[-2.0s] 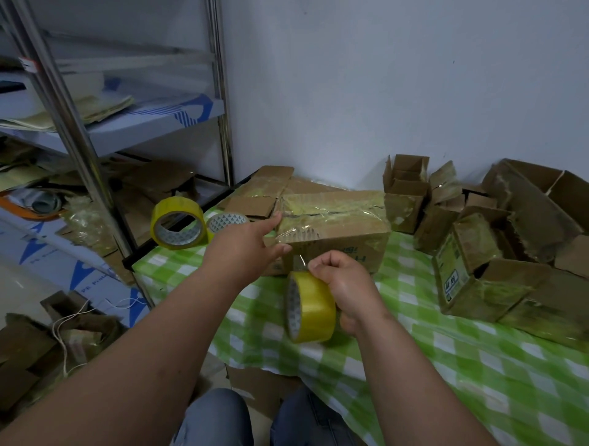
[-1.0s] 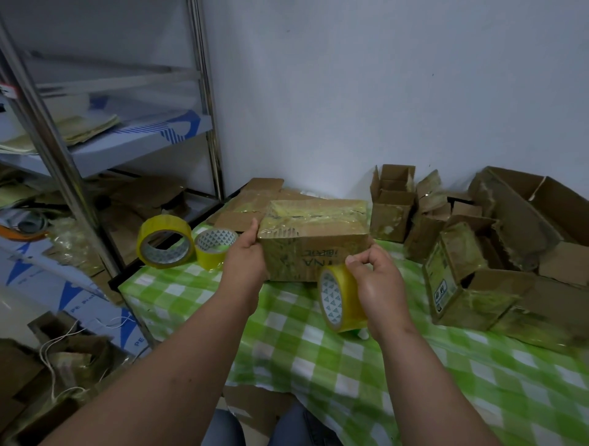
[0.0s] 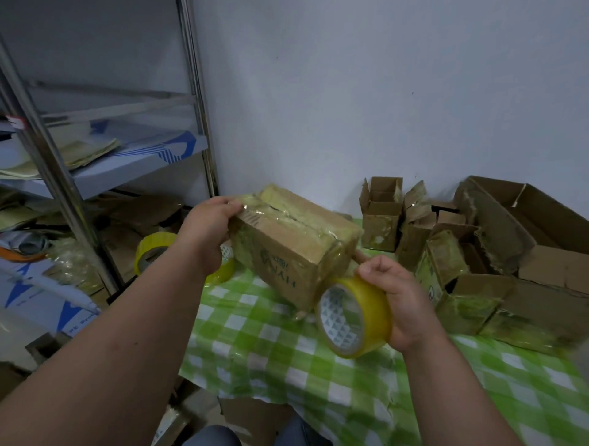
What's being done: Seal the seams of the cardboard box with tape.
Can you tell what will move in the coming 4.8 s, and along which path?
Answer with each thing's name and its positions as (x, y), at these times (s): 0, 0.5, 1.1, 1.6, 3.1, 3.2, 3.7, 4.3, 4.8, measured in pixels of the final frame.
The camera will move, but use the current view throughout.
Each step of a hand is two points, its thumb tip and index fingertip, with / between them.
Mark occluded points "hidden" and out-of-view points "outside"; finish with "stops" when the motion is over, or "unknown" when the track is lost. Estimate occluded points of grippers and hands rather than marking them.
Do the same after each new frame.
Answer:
small taped cardboard box with shipping label: (293, 246) (286, 268) (298, 270) (303, 271) (294, 271) stops
yellow packing tape roll: (353, 317) (338, 346) (367, 326) (352, 304) (316, 232) (329, 237) (375, 228) (382, 262) (374, 284)
left hand: (238, 204)/(248, 204) (270, 228)/(257, 222) (303, 257)/(291, 235) (308, 215)/(317, 229) (261, 212)/(254, 221) (255, 212)/(250, 222) (234, 215)/(230, 227) (231, 242)/(227, 255) (238, 268)/(230, 278)
right hand: (352, 275)/(362, 278) (330, 296)/(341, 301) (365, 276)/(366, 278) (332, 250)/(337, 252) (327, 240)/(314, 203) (328, 240)/(316, 196) (387, 229)/(366, 186) (390, 255)/(370, 228) (373, 271)/(360, 250)

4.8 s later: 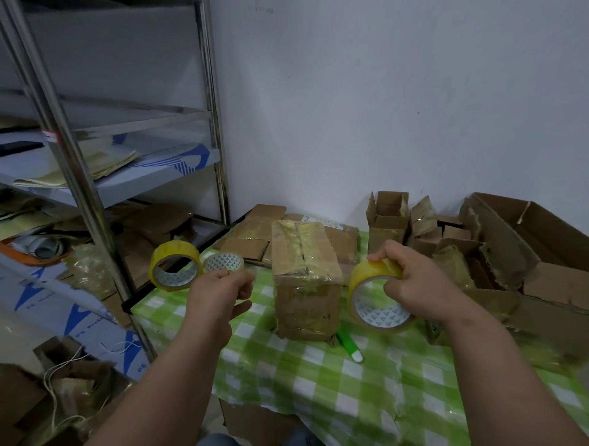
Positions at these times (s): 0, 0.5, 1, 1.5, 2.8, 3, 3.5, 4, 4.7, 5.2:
yellow packing tape roll: (382, 295) (374, 303) (375, 305) (373, 311) (371, 311) (370, 311) (371, 312) (373, 312) (370, 311) (349, 307)
left hand: (251, 276)/(244, 286) (270, 279)/(265, 296) (270, 274)/(290, 257) (299, 275)/(295, 247) (293, 268)/(315, 254) (301, 269)/(318, 259) (306, 275)/(319, 258) (298, 269)/(315, 253) (293, 273)/(302, 269) (289, 266)/(298, 247)
right hand: (381, 283)/(368, 263) (356, 268)/(356, 273) (355, 269)/(340, 276) (328, 280)/(350, 280) (342, 266)/(323, 252) (334, 270)/(324, 255) (336, 271)/(331, 252) (344, 276)/(337, 254) (338, 272)/(331, 256) (343, 288)/(345, 258)

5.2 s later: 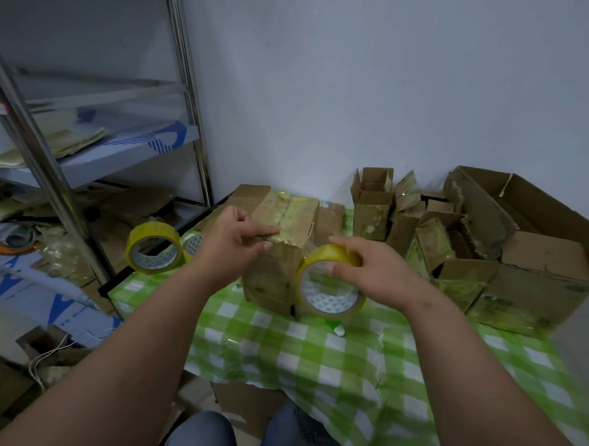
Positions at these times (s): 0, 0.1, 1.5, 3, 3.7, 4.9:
small taped cardboard box with shipping label: (281, 251) (278, 248) (287, 244) (291, 242) (291, 240) (300, 243)
yellow packing tape roll: (330, 281) (317, 278) (261, 306) (269, 314) stops
green utility knife: (332, 324) (332, 324) (332, 324) (334, 283) (269, 264) (292, 265)
left hand: (269, 243)/(278, 223) (262, 232)/(270, 214) (254, 241)/(262, 226) (259, 273)/(241, 229) (257, 273)/(242, 228) (258, 275)/(252, 228)
right hand: (323, 263)/(326, 233) (309, 259)/(318, 230) (263, 298)/(256, 305) (331, 286)/(332, 279) (267, 258)/(267, 254) (289, 261)/(289, 266)

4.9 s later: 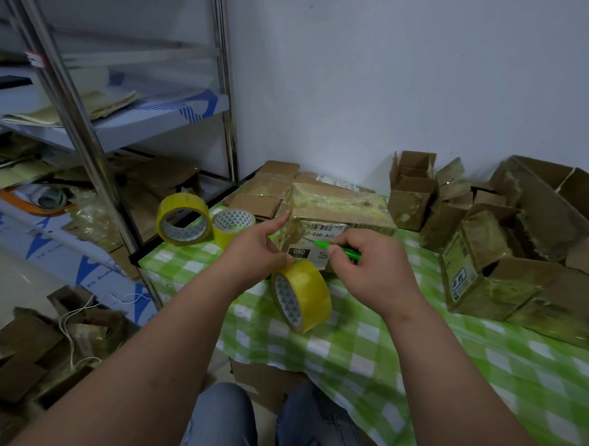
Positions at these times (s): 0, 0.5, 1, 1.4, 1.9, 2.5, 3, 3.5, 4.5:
yellow packing tape roll: (301, 295) (302, 296) (301, 297) (304, 301) (303, 304) (314, 302) (318, 306) (312, 294) (346, 292)
green utility knife: (338, 249) (326, 246) (348, 287) hidden hidden hidden hidden hidden hidden
left hand: (294, 256)/(289, 207) (293, 258)/(289, 207) (296, 261)/(288, 209) (300, 266)/(289, 211) (294, 224)/(291, 213) (292, 221)/(290, 215) (318, 262)/(319, 245) (319, 254)/(317, 262) (282, 213)/(299, 201)
right hand: (331, 245)/(329, 250) (320, 243)/(319, 247) (345, 288)/(344, 277) (309, 248)/(306, 254) (302, 257)/(302, 266) (317, 255)/(318, 265) (321, 261)/(320, 271) (303, 278)/(322, 255) (331, 312)/(318, 275)

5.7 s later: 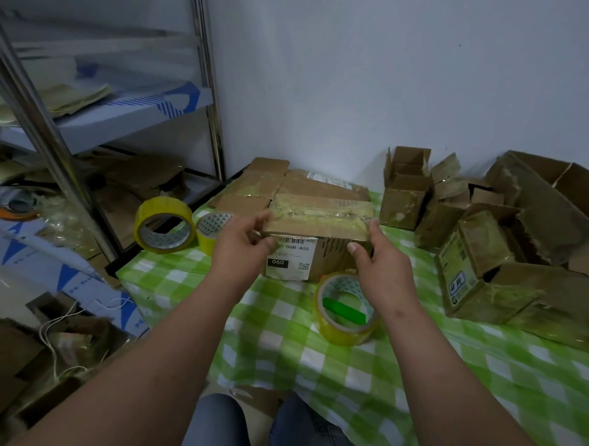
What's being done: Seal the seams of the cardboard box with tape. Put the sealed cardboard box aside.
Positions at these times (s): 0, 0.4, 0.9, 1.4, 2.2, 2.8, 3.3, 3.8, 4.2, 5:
small taped cardboard box with shipping label: (318, 237) (317, 236) (319, 235) (314, 237) (315, 240) (316, 239) (320, 229) (349, 192) (376, 174) (376, 207)
left hand: (274, 240)/(272, 209) (282, 216)/(265, 200) (298, 230)/(274, 200) (294, 211)/(275, 188) (295, 212)/(283, 204) (281, 203)/(280, 183) (274, 187)/(294, 211) (268, 128)/(282, 138) (328, 165)/(306, 165) (353, 215)/(353, 207)
right hand: (351, 242)/(372, 215) (343, 241)/(370, 213) (346, 250)/(362, 213) (343, 227)/(368, 196) (334, 225)/(374, 198) (353, 217)/(370, 195) (340, 258)/(378, 195) (376, 204)/(427, 157) (437, 193)/(405, 206) (440, 231)/(444, 238)

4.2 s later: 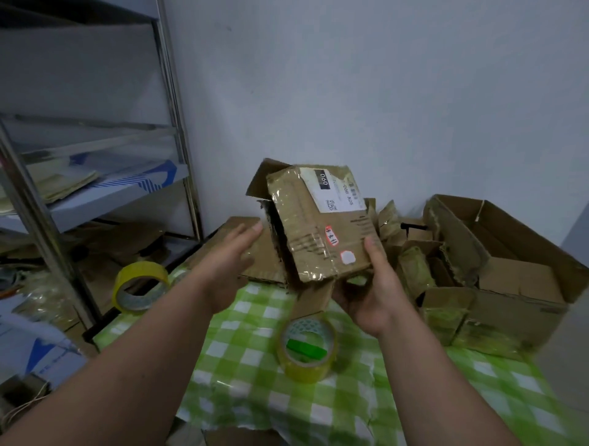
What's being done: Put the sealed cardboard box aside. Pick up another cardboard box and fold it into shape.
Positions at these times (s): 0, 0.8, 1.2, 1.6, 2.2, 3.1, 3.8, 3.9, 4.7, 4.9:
small taped cardboard box with shipping label: (318, 225) (323, 252) (339, 260) (348, 271) (355, 277) (352, 273) stops
collapsible brown cardboard box with white label: (248, 248) (248, 248) (248, 248) (248, 248) (248, 248) (256, 245) (244, 230) (244, 220) (240, 175) (238, 195)
left hand: (268, 225)/(260, 224) (299, 261)/(300, 255) (309, 248)/(317, 248) (320, 232)/(320, 243) (335, 243)/(329, 245) (237, 261)/(235, 245) (223, 240)/(204, 212) (221, 230)/(192, 197) (204, 169)/(208, 160) (189, 177)/(191, 171)
right hand: (359, 237)/(342, 250) (373, 267)/(382, 273) (391, 269)/(370, 279) (385, 275)/(384, 267) (373, 252)/(387, 236) (276, 282)/(276, 267) (289, 220)/(279, 220) (291, 205)/(283, 207) (292, 153)/(281, 154) (294, 174)/(280, 173)

